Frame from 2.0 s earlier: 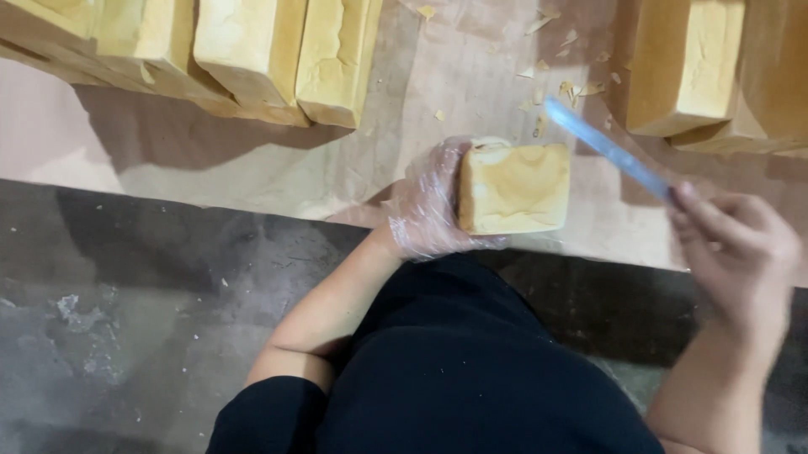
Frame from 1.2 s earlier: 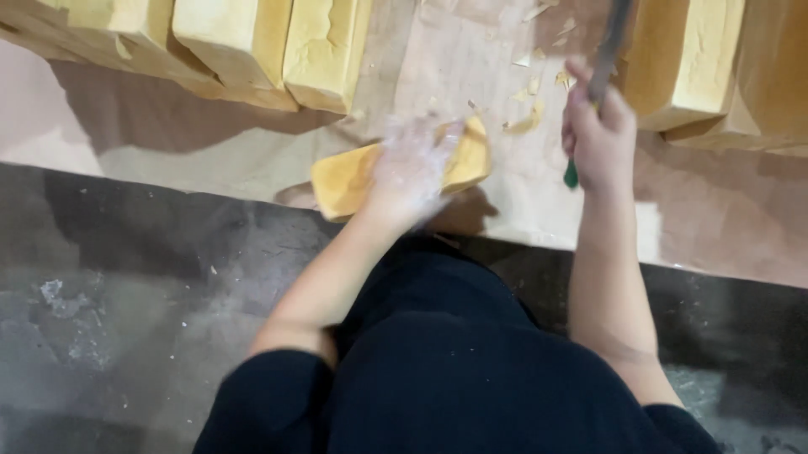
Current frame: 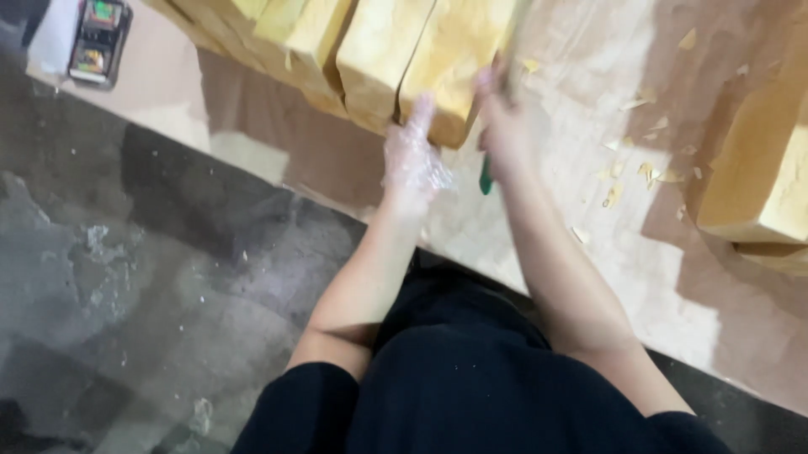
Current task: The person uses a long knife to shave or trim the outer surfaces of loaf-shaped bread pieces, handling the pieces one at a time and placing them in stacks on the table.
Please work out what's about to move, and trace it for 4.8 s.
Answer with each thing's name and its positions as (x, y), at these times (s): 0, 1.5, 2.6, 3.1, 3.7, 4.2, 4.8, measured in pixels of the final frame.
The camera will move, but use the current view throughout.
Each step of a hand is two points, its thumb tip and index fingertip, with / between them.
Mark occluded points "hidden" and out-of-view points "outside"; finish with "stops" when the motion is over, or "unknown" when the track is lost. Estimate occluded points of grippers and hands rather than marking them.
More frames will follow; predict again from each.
long knife with green handle: (508, 76) (577, 169) (604, 244) (618, 244) (626, 240) (600, 205) (579, 175)
golden bread loaf: hidden hidden (584, 211) (590, 211) (586, 200) (536, 194) (501, 188)
left hand: (424, 94)/(419, 90) (518, 234)/(534, 165) (547, 263)/(535, 168) (547, 264)/(538, 169) (532, 252)/(529, 167) (541, 206)/(543, 120) (437, 238)/(407, 161)

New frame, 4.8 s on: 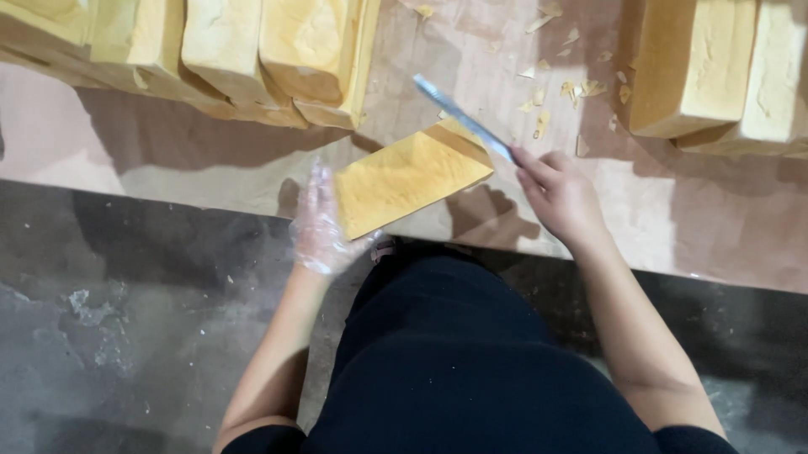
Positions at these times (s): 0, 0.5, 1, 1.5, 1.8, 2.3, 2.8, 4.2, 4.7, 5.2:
long knife with green handle: (492, 141) (538, 111) (542, 148) (508, 232) (509, 231) (525, 201) (616, 181) (587, 107) (540, 104) (473, 125)
golden bread loaf: (412, 179) (413, 179) (401, 189) (470, 190) (474, 191) (455, 176) (440, 178) (417, 163) (414, 196) (405, 186)
left hand: (381, 234)/(325, 166) (380, 229)/(333, 164) (423, 218)/(395, 139) (463, 240)/(454, 146) (466, 242)/(460, 150) (442, 232)/(431, 138) (439, 225)/(418, 140) (406, 234)/(384, 157) (377, 227)/(335, 193) (357, 205)/(338, 194)
right hand: (523, 176)/(517, 151) (542, 165)/(552, 140) (514, 182)/(509, 176) (570, 252)/(547, 224) (566, 248)/(545, 220) (598, 224)/(589, 201) (634, 210)/(632, 191) (544, 151)/(549, 123) (529, 157)/(527, 133) (476, 168)/(485, 127)

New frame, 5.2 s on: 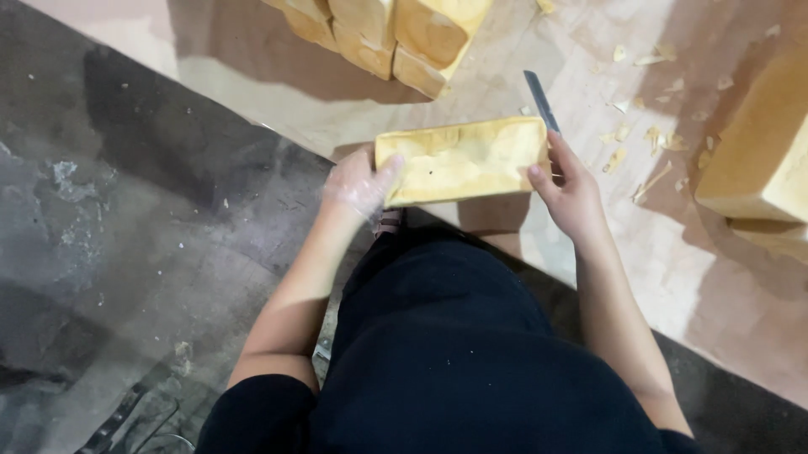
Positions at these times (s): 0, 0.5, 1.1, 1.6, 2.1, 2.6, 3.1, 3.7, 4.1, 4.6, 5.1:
long knife with green handle: (550, 124) (589, 152) (549, 212) (552, 211) (530, 221) (643, 139) (643, 139) (643, 139) (643, 139) (643, 139) (571, 153)
golden bread loaf: (462, 161) (456, 166) (455, 169) (452, 168) (448, 163) (449, 166) outside outside stops
golden bread loaf: (764, 141) (764, 141) (764, 141) (764, 141) (764, 141) (764, 141) (764, 141) (764, 141) outside outside (440, 159)
left hand: (403, 164)/(382, 146) (420, 228)/(421, 205) (421, 220)/(414, 204) (428, 221)/(413, 173) (400, 201)/(386, 195) (388, 224)/(346, 140) outside outside (392, 90)/(390, 44) (527, 204)/(535, 128) (456, 182)/(485, 131)
right hand: (531, 168)/(554, 131) (592, 199)/(597, 166) (578, 233)/(537, 203) (572, 230)/(534, 199) (566, 233)/(529, 208) (517, 215)/(545, 153) outside outside (741, 66)/outside (750, 134)/(785, 107) (581, 185)/(589, 165)

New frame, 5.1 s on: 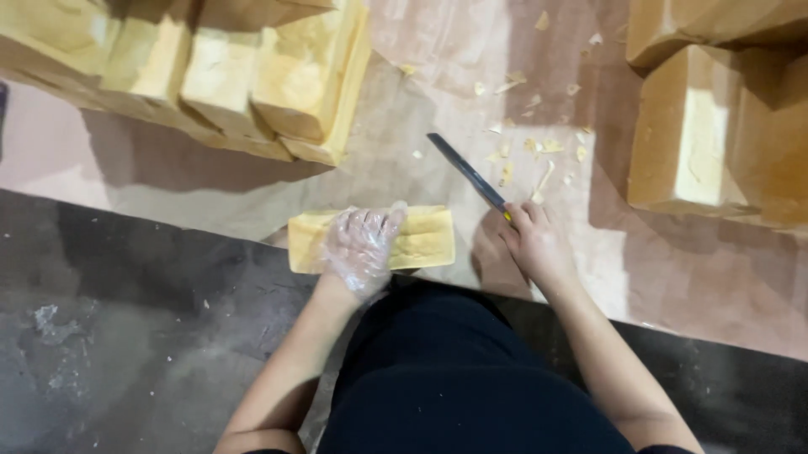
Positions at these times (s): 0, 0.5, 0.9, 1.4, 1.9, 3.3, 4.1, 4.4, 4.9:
long knife with green handle: (492, 198) (421, 150) (557, 146) (497, 239) (502, 247) (554, 154) (534, 233) (500, 251) (534, 219)
golden bread loaf: (371, 240) (364, 227) (391, 233) (449, 216) (446, 219) (411, 243) (449, 214) (459, 218) (460, 223)
left hand: (398, 251)/(407, 203) (400, 253)/(371, 186) (390, 282)/(345, 195) (450, 267)/(428, 171) (443, 268)/(420, 176) (396, 278)/(384, 213) (443, 263)/(423, 176) (454, 268)/(432, 183) (450, 269)/(426, 186)
right hand: (510, 222)/(511, 205) (431, 173)/(437, 162) (552, 164)/(557, 154) (538, 259)/(514, 236) (525, 271)/(498, 245) (521, 178)/(519, 157) (535, 252)/(521, 208) (511, 269)/(486, 243) (541, 242)/(524, 220)

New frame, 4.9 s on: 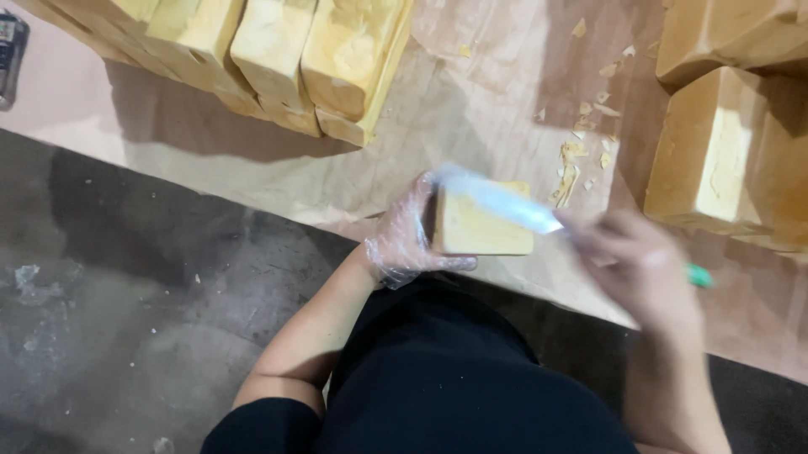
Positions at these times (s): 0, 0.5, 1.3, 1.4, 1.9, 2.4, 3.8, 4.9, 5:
long knife with green handle: (555, 223) (529, 211) (610, 221) (610, 207) (526, 155) (562, 129) (562, 129) (526, 127) (521, 129)
golden bread loaf: (485, 218) (479, 221) (466, 207) (467, 208) (401, 201) (398, 226) outside stops
golden bread loaf: (785, 164) (785, 164) (785, 164) (785, 164) (785, 164) (785, 164) (785, 164) (401, 220) (396, 222)
left hand: (470, 265)/(455, 177) (463, 265)/(448, 181) (454, 255)/(437, 173) (454, 253)/(440, 162) (401, 257)/(390, 170) (370, 220)/(394, 214) (364, 194)/(331, 145) (459, 260)/(474, 189) (449, 263)/(461, 187)
right hand: (568, 246)/(555, 221) (561, 237)/(550, 210) (618, 243)/(620, 220) (611, 239)/(619, 214) (513, 164)/(509, 154) (443, 166)/(451, 130) outside (541, 173)/(547, 151) (538, 172)/(544, 146)

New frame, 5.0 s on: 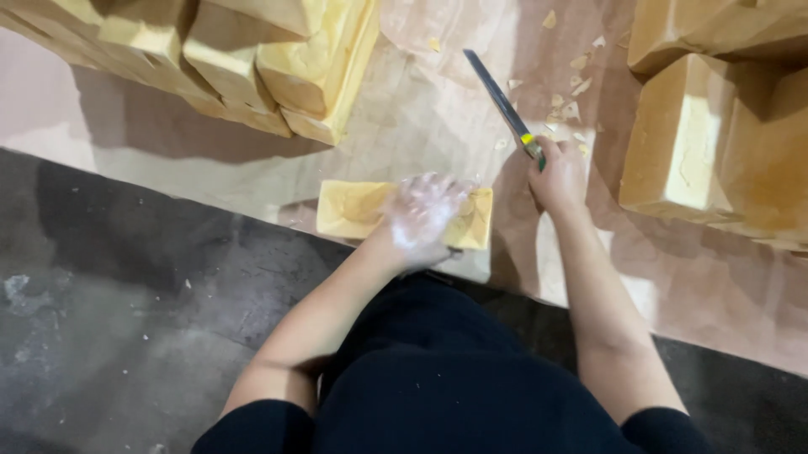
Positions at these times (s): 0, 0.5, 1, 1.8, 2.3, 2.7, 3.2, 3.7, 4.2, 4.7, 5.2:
long knife with green handle: (518, 126) (499, 203) (596, 179) (512, 151) (513, 213) (520, 219) (523, 198) (578, 200) (584, 191) (511, 147) (512, 138)
golden bread loaf: (404, 214) (471, 183) (463, 193) (398, 204) (454, 180) (464, 188) (457, 192) (443, 189) (442, 183) (400, 188) (411, 204)
left hand: (456, 252)/(466, 179) (449, 234)/(429, 138) (446, 239)/(426, 143) (357, 234)/(328, 164) (442, 225)/(426, 137) (448, 234)/(430, 150) (442, 234)/(424, 151) (432, 231)/(417, 149) (434, 224)/(417, 140) (391, 245)/(374, 166) (370, 230)/(324, 183)
right hand: (536, 166)/(542, 141) (542, 229)/(523, 201) (608, 220)/(608, 198) (484, 195)/(476, 179) (544, 224)/(533, 192) (535, 223)/(517, 195) (562, 210)/(556, 182) (588, 218)/(584, 193) (600, 213)/(600, 188) (493, 176)/(486, 163) (491, 165)/(483, 153)

